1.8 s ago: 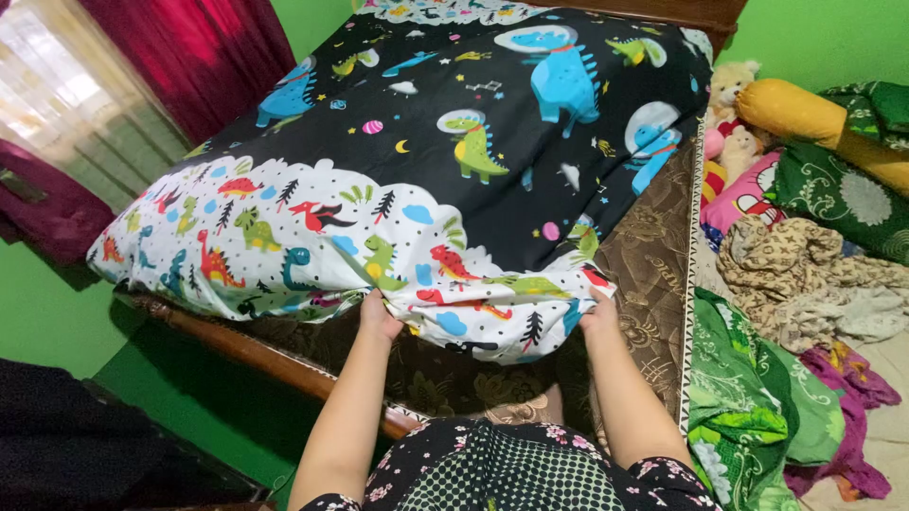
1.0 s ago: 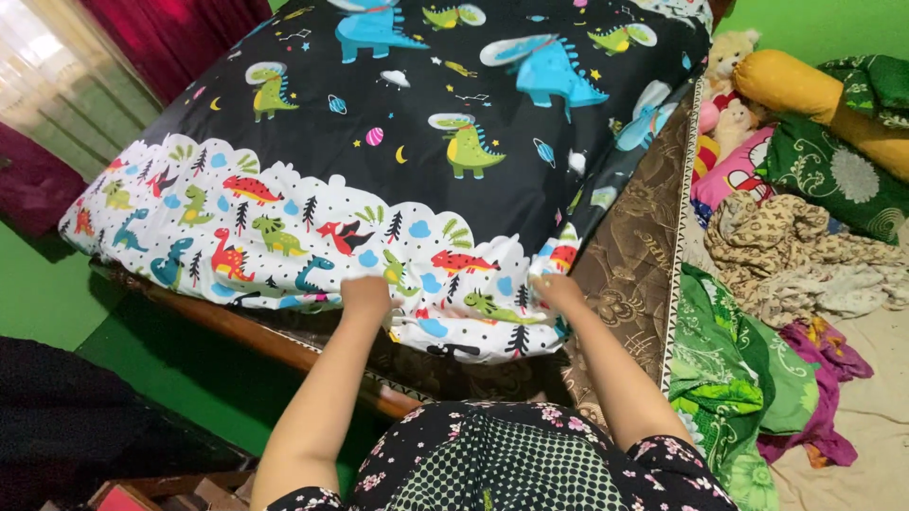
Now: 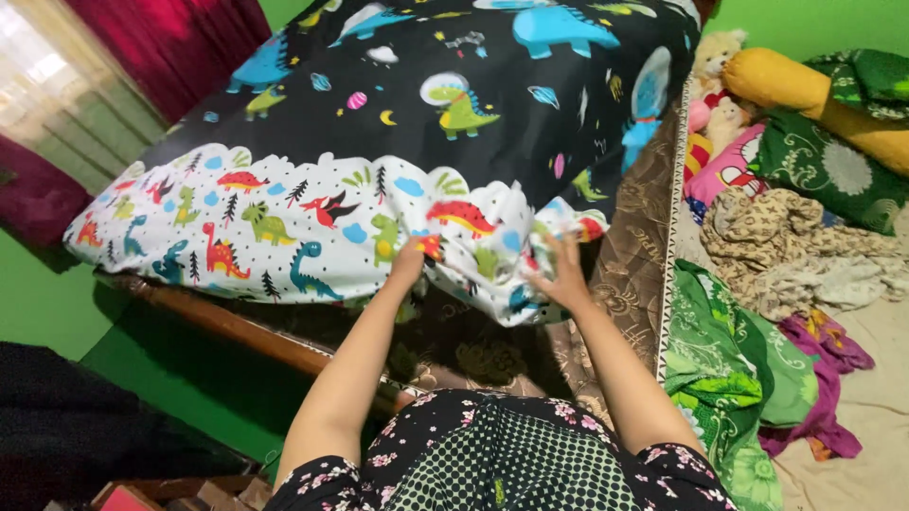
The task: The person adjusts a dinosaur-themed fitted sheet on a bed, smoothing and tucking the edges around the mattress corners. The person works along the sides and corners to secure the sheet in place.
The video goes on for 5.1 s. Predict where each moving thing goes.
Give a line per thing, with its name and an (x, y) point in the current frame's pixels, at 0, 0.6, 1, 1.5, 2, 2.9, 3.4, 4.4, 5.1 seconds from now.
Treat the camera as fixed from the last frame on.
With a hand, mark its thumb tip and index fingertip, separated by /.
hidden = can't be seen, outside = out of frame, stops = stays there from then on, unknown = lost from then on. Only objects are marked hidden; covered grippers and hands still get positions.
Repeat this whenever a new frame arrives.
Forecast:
black and white dinosaur fitted sheet: (403, 131) (422, 160) (421, 148) (406, 150) (414, 135) (423, 144) (400, 136) (404, 162) (383, 167)
left hand: (421, 245)/(428, 236) (446, 280)/(451, 277) (436, 279)/(441, 274) (433, 283)/(443, 274) (457, 301)/(445, 241) (451, 243)/(459, 228) (445, 264)/(452, 247) (443, 312)/(459, 279) (396, 253)/(407, 231)
right hand: (524, 276)/(544, 232) (484, 362)/(478, 290) (485, 278)/(486, 229) (475, 290)/(467, 244) (512, 242)/(501, 225) (522, 280)/(491, 293) (525, 229)/(518, 221) (535, 241)/(562, 203) (555, 220)/(581, 218)

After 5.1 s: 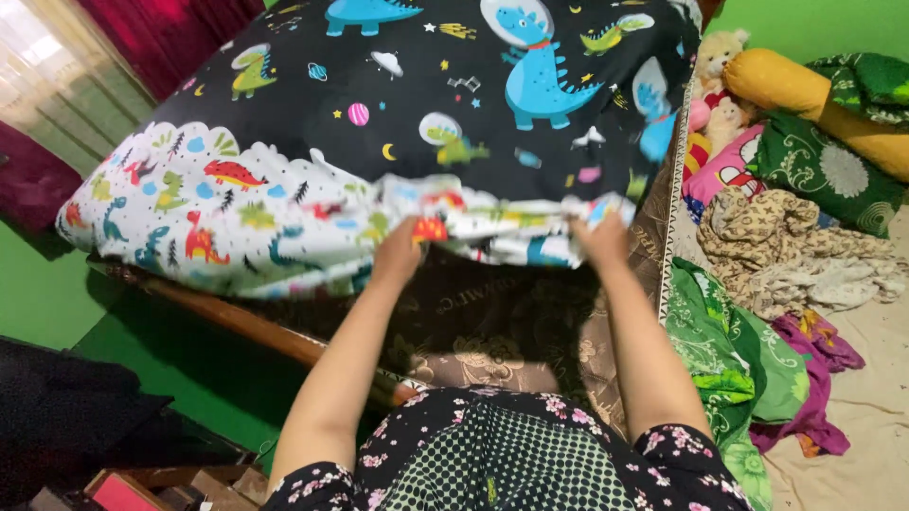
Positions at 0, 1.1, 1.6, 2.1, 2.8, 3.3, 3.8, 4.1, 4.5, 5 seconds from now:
black and white dinosaur fitted sheet: (403, 153) (426, 153) (423, 127) (435, 166) (432, 170) (426, 165) (425, 98) (437, 178) (441, 161) (430, 176)
left hand: (409, 242)/(421, 221) (435, 326)/(443, 302) (418, 254)/(426, 222) (419, 242)/(429, 217) (423, 255)/(432, 242) (430, 332)/(433, 311) (410, 219)/(423, 176) (440, 350)/(443, 332) (419, 230)/(429, 199) (435, 345)/(438, 325)
right hand: (570, 223)/(595, 223) (554, 311)/(572, 315) (582, 240)/(599, 241) (591, 229)/(615, 226) (581, 245)/(601, 236) (548, 326)/(563, 329) (606, 203)/(626, 190) (560, 353)/(575, 355) (608, 224)/(629, 222) (560, 343)/(574, 345)

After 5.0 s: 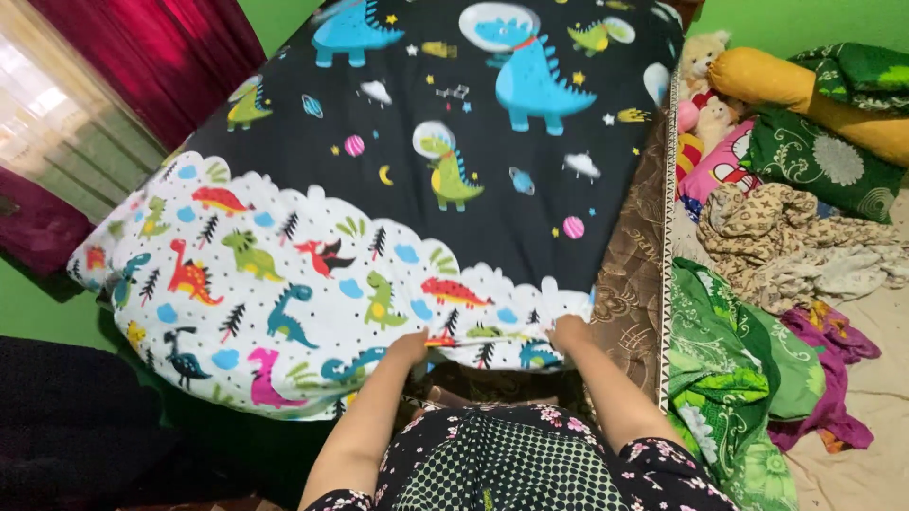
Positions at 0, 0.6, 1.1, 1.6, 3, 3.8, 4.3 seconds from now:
black and white dinosaur fitted sheet: (402, 180) (407, 197) (407, 189) (411, 196) (379, 130) (380, 108) (399, 181)
left hand: (426, 346)/(427, 327) (430, 368)/(433, 363) (436, 368)/(438, 367) (438, 377)/(438, 375) (402, 291)/(409, 274) (384, 242)/(398, 228) (419, 338)/(428, 333)
right hand: (547, 330)/(562, 331) (553, 351)/(566, 344) (550, 354)/(566, 346) (562, 360)/(570, 353) (530, 272)/(545, 268) (543, 210)/(562, 206) (548, 314)/(570, 317)

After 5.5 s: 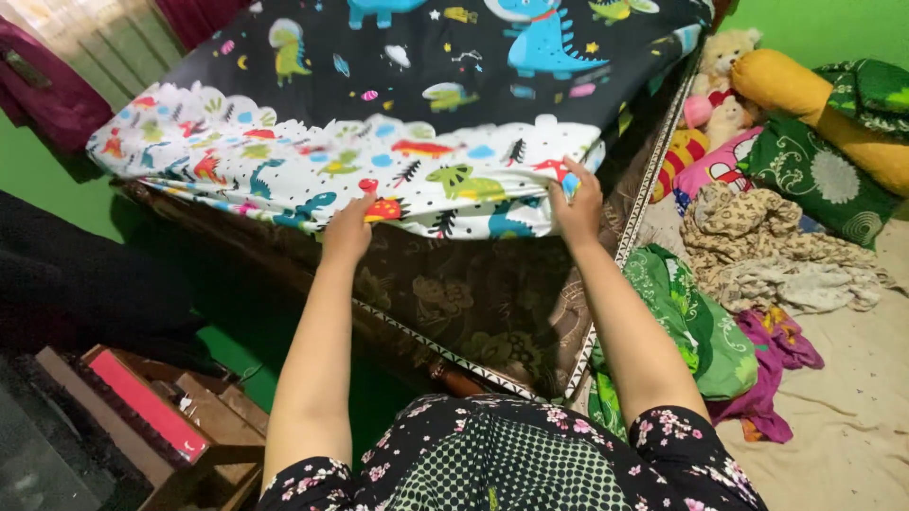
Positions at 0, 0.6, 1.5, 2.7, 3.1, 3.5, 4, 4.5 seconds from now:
black and white dinosaur fitted sheet: (403, 108) (412, 119) (435, 125) (400, 101) (409, 117) (405, 89) (414, 117) (410, 117)
left hand: (364, 226)/(374, 196) (391, 268)/(396, 257) (399, 248)/(411, 233) (392, 273)/(404, 256) (382, 243)/(395, 227) (391, 267)/(409, 254) (383, 228)/(394, 213) (397, 299)/(407, 291)
right hand: (552, 186)/(566, 162) (535, 258)/(553, 270) (565, 236)/(578, 244) (547, 254)/(567, 262) (551, 237)/(567, 239) (547, 255)/(565, 258) (564, 220)/(586, 215) (536, 312)/(554, 310)

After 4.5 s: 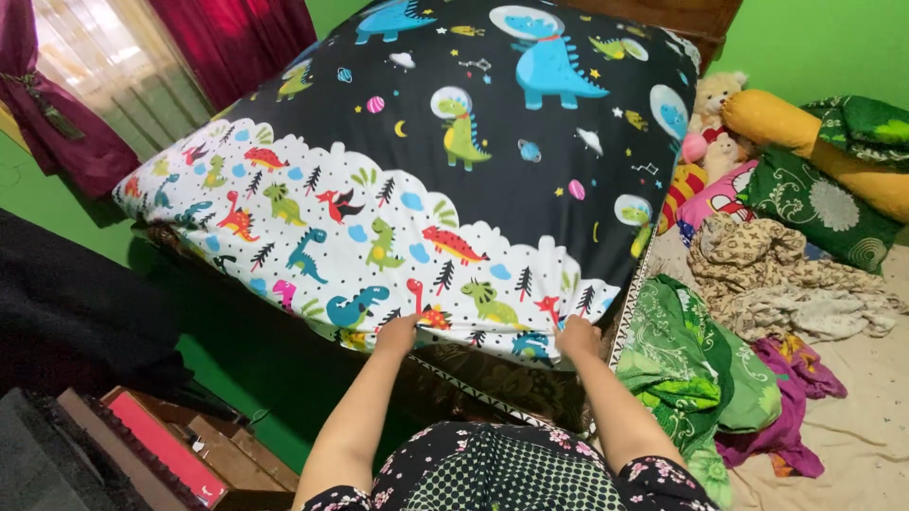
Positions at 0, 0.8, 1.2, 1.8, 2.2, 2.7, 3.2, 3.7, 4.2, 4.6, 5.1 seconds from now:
black and white dinosaur fitted sheet: (413, 149) (416, 115) (430, 132) (435, 142) (423, 105) (440, 109) (433, 136) (428, 102) (432, 153) stops
left hand: (413, 327)/(422, 318) (419, 282)/(417, 280) (419, 265)/(419, 267) (422, 283)/(419, 270) (417, 280)/(422, 262) (410, 241)/(422, 220) (426, 314)/(431, 292) (421, 279)/(433, 243) (423, 333)/(434, 303) stops
right hand: (552, 328)/(569, 325) (548, 302)/(565, 299) (579, 225)/(583, 226) (582, 252)/(591, 256) (565, 266)/(582, 269) (595, 216)/(628, 199) (548, 301)/(572, 289) (579, 237)/(601, 225) (562, 310)/(582, 300) (559, 310)/(579, 300) (558, 316)/(577, 307)

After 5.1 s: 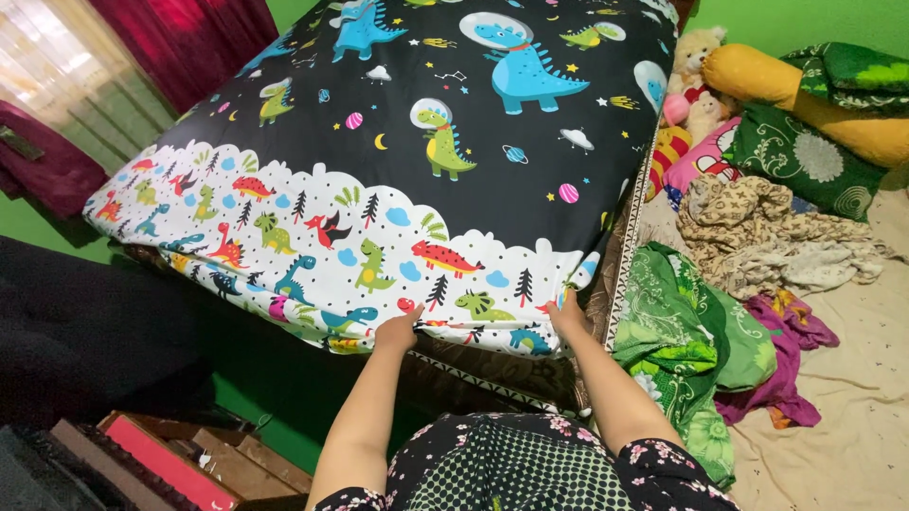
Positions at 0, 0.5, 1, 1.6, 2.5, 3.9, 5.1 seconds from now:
black and white dinosaur fitted sheet: (398, 153) (393, 99) (402, 184) (387, 145) (396, 156) (402, 174) (400, 182)
left hand: (414, 337)/(421, 307) (353, 224)/(370, 188) (413, 344)/(420, 323) (405, 316)/(415, 292) (414, 339)/(420, 302) (418, 356)/(426, 329) (407, 357)/(421, 341)
right hand: (547, 302)/(565, 291) (573, 156)/(615, 136) (554, 327)/(565, 307) (553, 281)/(569, 268) (549, 316)/(561, 304) (564, 332)/(569, 317) (631, 310)/(625, 296)

